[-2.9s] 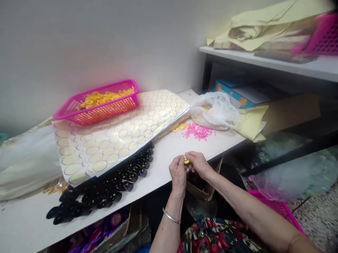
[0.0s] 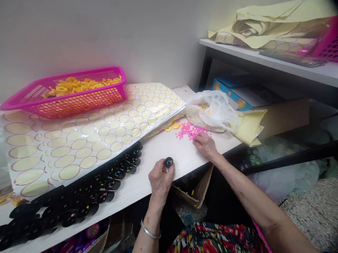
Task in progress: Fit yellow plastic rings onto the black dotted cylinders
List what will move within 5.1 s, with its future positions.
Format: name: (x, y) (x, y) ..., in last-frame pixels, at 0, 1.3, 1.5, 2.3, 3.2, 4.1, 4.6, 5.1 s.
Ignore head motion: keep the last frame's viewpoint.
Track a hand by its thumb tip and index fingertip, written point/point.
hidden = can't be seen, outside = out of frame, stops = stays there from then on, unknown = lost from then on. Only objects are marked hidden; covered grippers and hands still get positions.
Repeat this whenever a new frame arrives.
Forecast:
yellow plastic ring with tab: (176, 126) (176, 126) (176, 126) (176, 126) (176, 126) (183, 170) (184, 187) (174, 159)
left hand: (171, 164)/(168, 162) (176, 164)/(174, 160) (175, 164)/(174, 161) (176, 165)/(174, 165) (175, 166)/(174, 164) (177, 178)/(176, 171) (183, 182)/(187, 183) (164, 163)/(165, 163)
right hand: (195, 141)/(195, 144) (175, 158)/(175, 161) (173, 159)/(174, 162) (176, 157)/(175, 161) (179, 138)/(179, 140) (186, 174)/(183, 174) (185, 190)/(178, 181) (173, 165)/(176, 162)

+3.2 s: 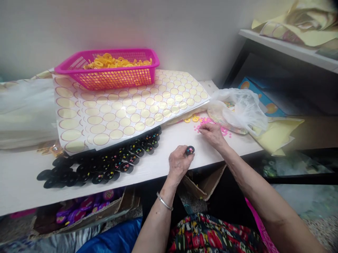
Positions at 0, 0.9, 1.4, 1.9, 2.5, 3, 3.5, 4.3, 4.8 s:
black dotted cylinder: (190, 150) (190, 150) (190, 150) (190, 151) (191, 151) (190, 154) (189, 156) (189, 151) (207, 167)
yellow plastic ring with tab: (195, 119) (203, 159) (205, 175) (192, 149) (193, 148) (190, 152) (190, 153) (191, 149) (209, 164)
left hand: (191, 155)/(190, 153) (197, 165)/(196, 158) (206, 170)/(208, 172) (184, 150)/(184, 150) (189, 147)/(190, 147) (189, 146)/(190, 148) (189, 145)/(189, 150) (189, 145)/(189, 151) unknown
right hand: (200, 130)/(199, 132) (206, 164)/(204, 163) (204, 178)/(199, 168) (191, 154)/(193, 151) (189, 154)/(187, 150) (191, 147)/(186, 148) (191, 147)/(188, 151) (186, 150)/(188, 152) unknown

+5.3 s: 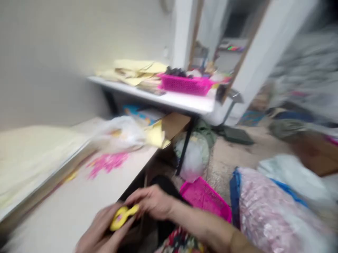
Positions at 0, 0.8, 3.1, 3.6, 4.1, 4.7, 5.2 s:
black dotted cylinder: (119, 222) (138, 224) hidden hidden hidden hidden hidden
yellow plastic ring with tab: (121, 216) (141, 219) hidden hidden hidden hidden hidden
yellow plastic ring with tab: (71, 176) (71, 176) (71, 176) (71, 176) (71, 176) (71, 176) (74, 202)
left hand: (134, 207)/(131, 201) (146, 222)/(145, 208) unknown
right hand: (131, 213)/(124, 206) (143, 230)/(131, 213) unknown

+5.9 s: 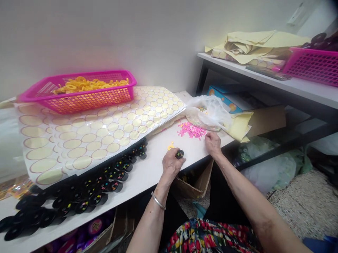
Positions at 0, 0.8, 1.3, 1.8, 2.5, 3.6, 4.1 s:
yellow plastic ring with tab: (171, 148) (171, 148) (171, 148) (171, 148) (170, 147) (185, 138) (181, 149)
left hand: (183, 159)/(181, 151) (184, 157)/(181, 150) (186, 157)/(183, 152) (184, 157)/(184, 153) (185, 159)/(182, 151) (189, 154)/(184, 149) (187, 154)/(183, 151)
right hand: (207, 138)/(204, 139) (201, 142)/(201, 144) (197, 143)/(197, 145) (183, 151)/(182, 154) (175, 147)/(169, 147) (186, 141)/(185, 137) (186, 152)/(184, 152)

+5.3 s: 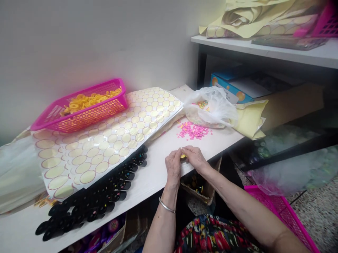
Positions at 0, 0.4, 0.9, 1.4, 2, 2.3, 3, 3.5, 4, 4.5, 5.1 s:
yellow plastic ring with tab: (183, 155) (183, 156) (182, 153) (184, 150) (189, 161) (185, 161) (186, 160) (199, 169) (221, 186) (234, 199) (223, 197)
black dotted cylinder: (183, 158) (184, 159) (181, 156) (183, 153) (187, 163) (186, 163) (184, 162) (197, 172) (218, 189) (230, 200) (220, 198)
left hand: (181, 150)/(184, 153) (181, 149)/(184, 152) (183, 149)/(183, 155) (184, 148)/(183, 154) (187, 158)/(187, 156) (194, 164)/(188, 157) (191, 160)/(189, 158) (206, 175)/(200, 166) (230, 193)/(225, 183) (238, 204)/(236, 192) (226, 198)/(228, 192)
right hand: (183, 148)/(181, 154) (183, 150)/(182, 155) (179, 159)/(183, 155) (181, 157)/(185, 152) (184, 153)/(187, 157) (179, 156)/(186, 157) (180, 154)/(186, 155) (213, 165)/(202, 162) (250, 204)/(219, 175) (234, 208)/(218, 180) (235, 209)/(211, 180)

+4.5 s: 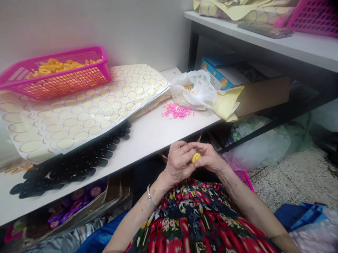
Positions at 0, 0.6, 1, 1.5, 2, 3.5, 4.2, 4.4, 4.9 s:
yellow plastic ring with tab: (196, 158) (189, 159) (180, 159) hidden hidden hidden hidden hidden hidden
black dotted cylinder: (194, 160) (186, 160) (177, 161) hidden hidden hidden hidden hidden hidden
black dotted cylinder: hidden hidden hidden hidden (136, 136) (165, 130) stops
left hand: (199, 162)/(199, 154) (192, 161)/(194, 157) (184, 161)/(186, 158) (129, 144)/(126, 143) (139, 137)/(136, 134) (168, 134)/(166, 130) stops
right hand: (195, 165)/(187, 147) (194, 163)/(182, 148) (178, 163)/(172, 152) (180, 158)/(176, 159) (177, 162)/(174, 163) (181, 120)/(181, 123) (165, 129)/(166, 132) (166, 129)/(165, 133) (167, 124)/(167, 125)

